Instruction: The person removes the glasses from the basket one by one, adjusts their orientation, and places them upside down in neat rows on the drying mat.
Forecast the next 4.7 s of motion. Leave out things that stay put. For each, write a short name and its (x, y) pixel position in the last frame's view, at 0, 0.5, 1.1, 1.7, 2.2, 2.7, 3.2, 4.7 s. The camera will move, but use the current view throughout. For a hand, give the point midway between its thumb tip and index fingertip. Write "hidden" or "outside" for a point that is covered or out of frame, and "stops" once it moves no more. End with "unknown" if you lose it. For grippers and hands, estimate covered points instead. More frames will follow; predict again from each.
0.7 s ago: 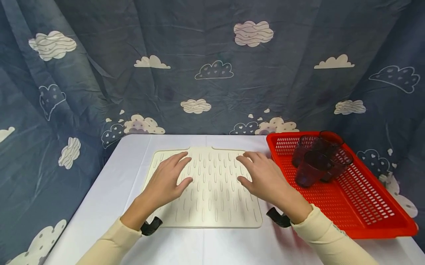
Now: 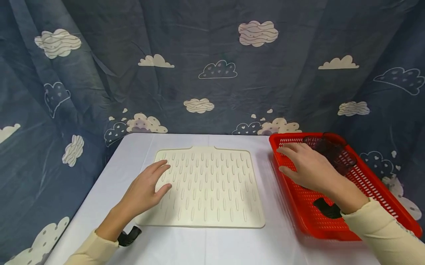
translucent blue-gray drinking glass: (313, 172) (313, 172) (313, 172) (313, 172) (313, 172) (312, 170) (312, 170) (307, 156)
left hand: (177, 175) (168, 178) (173, 178) (185, 174) (188, 173) (191, 172) stops
right hand: (283, 161) (295, 160) (303, 161) (309, 165) (314, 163) (314, 162) (311, 166) (313, 156)

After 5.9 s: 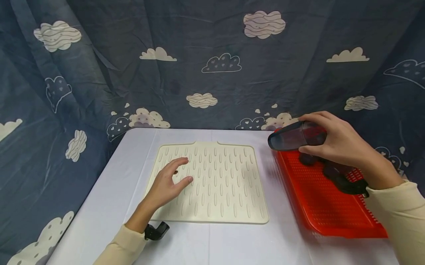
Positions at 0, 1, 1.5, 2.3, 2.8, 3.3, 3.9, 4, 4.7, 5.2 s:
translucent blue-gray drinking glass: (296, 137) (266, 149) (244, 162) (221, 173) (219, 174) (217, 176) (214, 176) (213, 177) (213, 177) (210, 176)
right hand: (304, 135) (278, 148) (259, 159) (238, 168) (236, 169) (234, 169) (232, 177) (232, 177) (233, 177) (228, 179)

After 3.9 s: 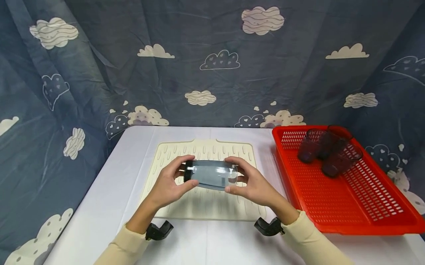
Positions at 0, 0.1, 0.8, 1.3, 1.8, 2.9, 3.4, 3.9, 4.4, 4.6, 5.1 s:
translucent blue-gray drinking glass: (211, 174) (211, 175) (211, 175) (207, 174) (195, 167) (166, 135) (168, 131) (169, 138) (167, 143) stops
left hand: (203, 170) (204, 170) (205, 170) (203, 169) (197, 164) (172, 128) (175, 122) (176, 129) (176, 134) stops
right hand: (230, 175) (230, 175) (230, 175) (226, 177) (232, 176) (287, 183) (295, 180) (299, 178) stops

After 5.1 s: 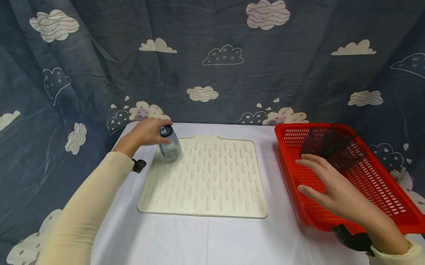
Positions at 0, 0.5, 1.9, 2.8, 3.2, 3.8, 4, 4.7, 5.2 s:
left hand: (178, 133) (178, 135) (177, 132) (176, 125) (184, 146) (194, 173) (195, 175) (196, 179) (197, 178)
right hand: (301, 176) (301, 176) (297, 176) (298, 175) (296, 176) (294, 174) (296, 174) (307, 158) (315, 131)

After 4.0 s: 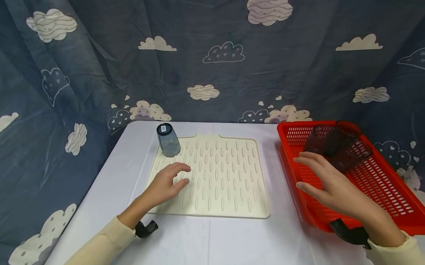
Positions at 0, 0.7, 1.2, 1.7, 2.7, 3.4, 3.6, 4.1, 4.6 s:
translucent blue-gray drinking glass: (317, 141) (317, 141) (317, 141) (317, 141) (315, 142) (314, 142) (313, 142) (312, 136) (310, 123)
left hand: (196, 175) (197, 180) (198, 179) (196, 178) (196, 178) (192, 175) (191, 175) (187, 174) (183, 173)
right hand: (299, 174) (311, 158) (319, 130) (320, 130) (321, 134) (314, 139) (315, 140) (315, 130) (317, 119)

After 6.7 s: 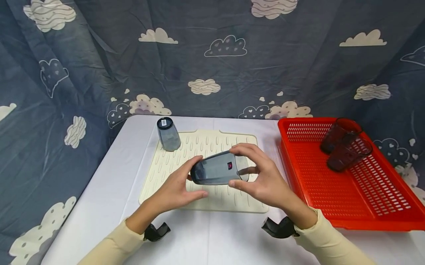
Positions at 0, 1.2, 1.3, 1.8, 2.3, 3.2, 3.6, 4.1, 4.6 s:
translucent blue-gray drinking glass: (219, 169) (212, 180) (213, 182) (213, 179) (199, 158) (196, 130) (200, 123) (199, 124) (199, 129)
left hand: (211, 174) (204, 179) (204, 179) (205, 174) (193, 151) (200, 120) (204, 113) (205, 114) (206, 119)
right hand: (235, 167) (232, 180) (231, 182) (233, 179) (241, 168) (240, 178) (243, 175) (249, 171) (250, 170)

